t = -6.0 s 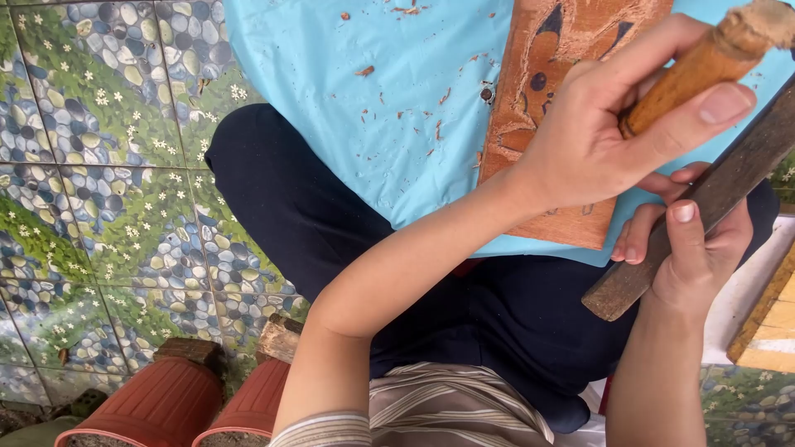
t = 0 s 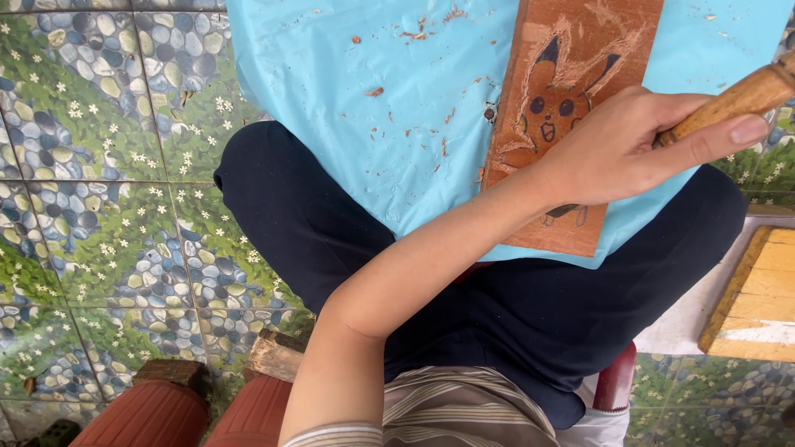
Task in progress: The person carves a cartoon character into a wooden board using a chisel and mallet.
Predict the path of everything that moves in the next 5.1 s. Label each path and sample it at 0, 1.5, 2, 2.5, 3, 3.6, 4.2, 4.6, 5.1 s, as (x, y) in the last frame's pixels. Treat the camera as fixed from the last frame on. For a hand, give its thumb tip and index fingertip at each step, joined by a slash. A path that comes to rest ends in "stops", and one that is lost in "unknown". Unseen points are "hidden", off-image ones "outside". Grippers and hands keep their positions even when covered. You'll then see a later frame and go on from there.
wooden-handled chisel: (696, 124) (712, 153) (711, 150) (697, 128) (663, 113) (503, 218) (510, 220) (510, 220) (526, 235)
dark wooden mallet stick: hidden hidden hidden (737, 342) (724, 263) (719, 279) (711, 285) (712, 287) (716, 291)
left hand: (735, 144)/(655, 152) (755, 179)/(671, 191) (751, 180)/(676, 196) (737, 152)/(713, 152) (689, 77)/(663, 144) (530, 219)/(514, 203) (556, 225)/(513, 205) (514, 227)/(518, 209) (525, 225)/(534, 216)

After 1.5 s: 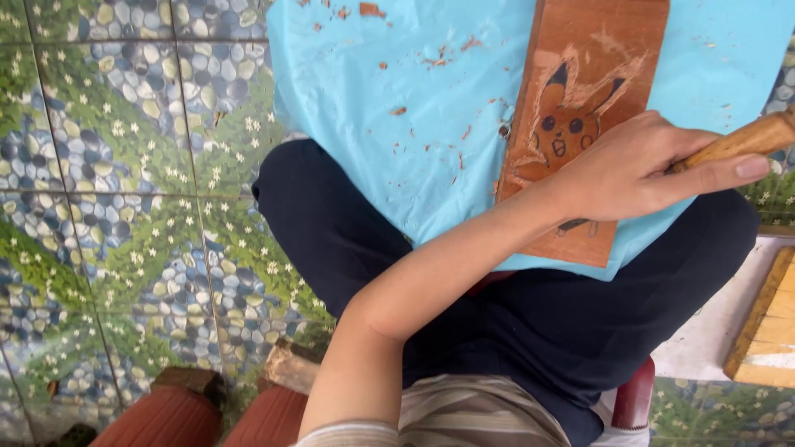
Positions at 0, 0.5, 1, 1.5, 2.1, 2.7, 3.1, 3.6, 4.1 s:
wooden-handled chisel: (702, 156) (700, 154) (691, 136) (655, 122) (513, 225) (521, 227) (520, 227) (536, 241) (537, 271)
dark wooden mallet stick: hidden hidden (756, 353) (737, 271) (735, 290) (727, 296) (728, 298) (732, 302) (737, 297)
left hand: (737, 176)/(669, 194) (734, 177)/(674, 198) (726, 156)/(709, 159) (673, 89)/(659, 151) (540, 226)/(524, 211) (565, 231)/(523, 213) (525, 234)/(527, 216) (535, 232)/(543, 223) (547, 253)/(557, 249)

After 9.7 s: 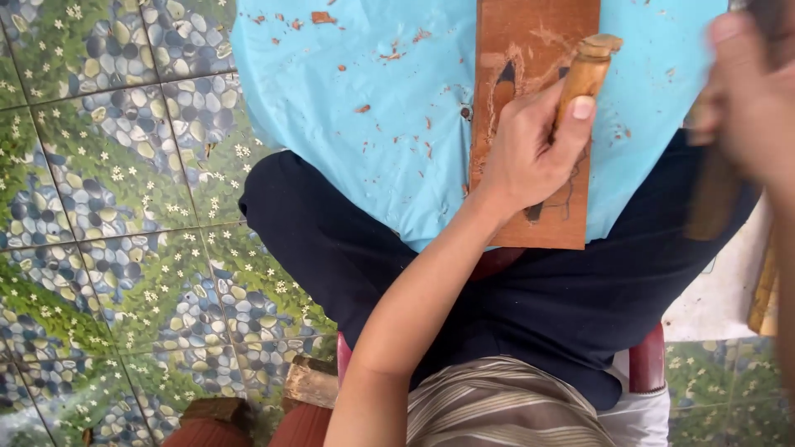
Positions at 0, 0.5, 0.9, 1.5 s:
wooden-handled chisel: (569, 118) (541, 122) (510, 115) (536, 95)
dark wooden mallet stick: (730, 130) (604, 110) (604, 115) (598, 119)
left hand: (584, 104)/(564, 136) (526, 97)/(549, 153) (509, 110)/(531, 117) (563, 95)/(553, 80)
right hand: (682, 32)/(691, 46) (581, 48)/(591, 78) (579, 46)/(587, 70) (567, 48)/(586, 69)

